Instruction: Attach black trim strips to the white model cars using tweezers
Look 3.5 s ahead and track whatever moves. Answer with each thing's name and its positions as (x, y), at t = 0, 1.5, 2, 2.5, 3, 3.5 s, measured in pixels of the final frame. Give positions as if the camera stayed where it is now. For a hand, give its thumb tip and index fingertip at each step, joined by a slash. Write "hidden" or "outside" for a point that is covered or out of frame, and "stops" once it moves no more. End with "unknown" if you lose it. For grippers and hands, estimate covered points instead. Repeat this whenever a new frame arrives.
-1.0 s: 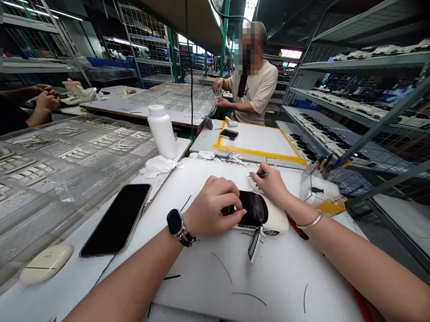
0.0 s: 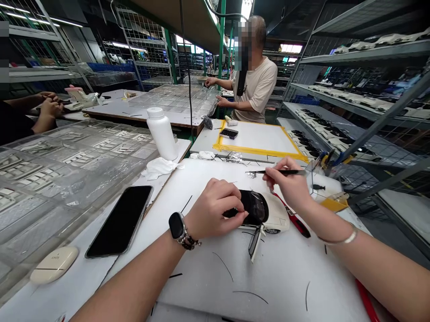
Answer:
black tweezers: (281, 172) (303, 208) (305, 208) (299, 209) stops
left hand: (245, 208)/(240, 213) (250, 206)/(250, 212) (249, 205)/(249, 212) (248, 205)/(247, 213) (248, 205)/(245, 211) (249, 208)/(245, 209)
right hand: (266, 169)/(277, 171) (294, 203)/(308, 210) (294, 203)/(308, 210) (290, 205)/(303, 210) (294, 213)/(300, 208) (293, 208)/(303, 210)

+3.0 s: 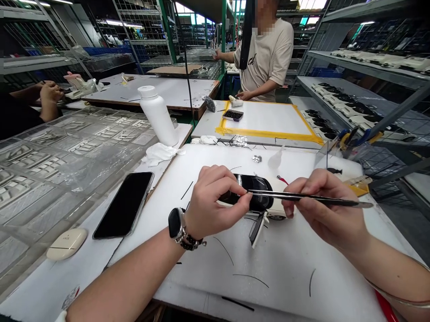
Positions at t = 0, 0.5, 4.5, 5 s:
black tweezers: (310, 198) (310, 195) (349, 250) (349, 250)
red-handled scissors: (386, 306) (386, 306) hidden (403, 290)
black trim strip: (246, 191) (246, 193) (237, 215) (241, 216)
left hand: (247, 191)/(243, 199) (249, 195)/(243, 197) (239, 252)/(221, 246) (241, 251)/(217, 245)

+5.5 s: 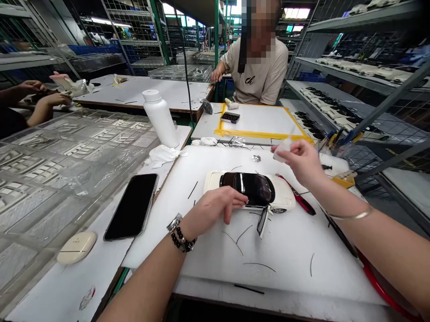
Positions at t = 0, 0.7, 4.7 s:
black tweezers: (341, 234) (341, 234) (353, 203)
small translucent glue bottle: (283, 149) (273, 189) (271, 157)
left hand: (237, 191)/(239, 218) (226, 175)/(224, 215) (236, 186)/(247, 205)
right hand: (278, 150)/(292, 151) (260, 193)/(276, 193) (304, 203)/(306, 199)

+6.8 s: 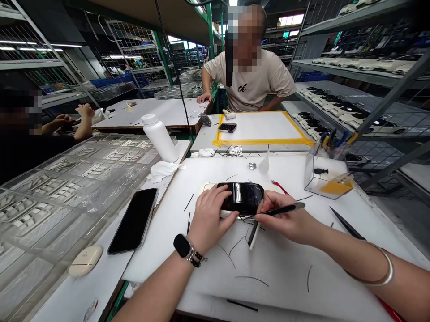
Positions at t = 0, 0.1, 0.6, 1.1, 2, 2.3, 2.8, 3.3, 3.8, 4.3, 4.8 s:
black tweezers: (278, 210) (278, 211) (273, 213) (273, 210) (270, 210) (270, 210) (270, 212) (268, 207) (265, 203) stops
right hand: (257, 217)/(268, 215) (257, 218)/(268, 217) (257, 217)/(265, 218) (256, 214)/(264, 214) (254, 215)/(261, 216) (254, 214)/(261, 215) (254, 215)/(261, 216) (252, 212)/(259, 212) (252, 207)/(259, 209) stops

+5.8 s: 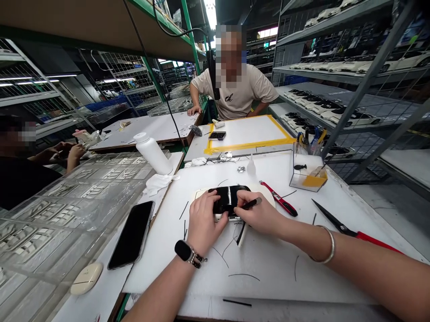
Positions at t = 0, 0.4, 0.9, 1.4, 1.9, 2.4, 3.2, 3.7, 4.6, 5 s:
black tweezers: (250, 205) (251, 200) (250, 201) (236, 199) (239, 195) (239, 198) (236, 201) (239, 198) (396, 153) (347, 161)
left hand: (223, 211)/(221, 198) (223, 211)/(221, 199) (224, 211)/(221, 199) (224, 211)/(221, 199) (224, 212)/(221, 199) (224, 212)/(221, 200) (224, 211)/(221, 199) (224, 211)/(221, 199) (218, 209)/(217, 198) (212, 209)/(212, 202)
right hand: (239, 210)/(244, 211) (239, 207)/(245, 207) (240, 208)/(245, 208) (236, 210)/(236, 208) (232, 205)/(235, 204) (235, 208)/(237, 207) (234, 211)/(235, 210) (235, 209)/(237, 209) (351, 152)/(353, 145) (333, 156)/(330, 152)

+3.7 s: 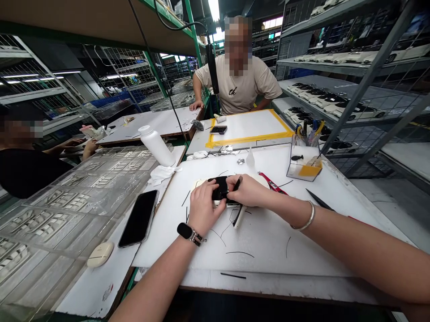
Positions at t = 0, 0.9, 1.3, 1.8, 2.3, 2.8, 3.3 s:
white model car with black roof: (222, 191) (231, 187) (228, 188) (217, 190) (212, 189) (218, 188) (231, 189)
black tweezers: (236, 186) (382, 141) (339, 150) (284, 210) (253, 192) (261, 192) (395, 134)
thin metal pick tool: hidden hidden (315, 154) (239, 220) (227, 193) (234, 185) (335, 138)
left hand: (222, 199)/(219, 188) (217, 196)/(215, 186) (211, 196)/(211, 189) (208, 196)/(208, 191) (206, 195)/(206, 191) (239, 233)/(227, 193) (221, 206)/(217, 178)
right hand: (233, 196)/(234, 196) (341, 141)/(344, 135) (326, 146)/(323, 142) (253, 204)/(251, 203) (238, 187)/(234, 188) (243, 182)/(240, 182) (353, 127)/(357, 122)

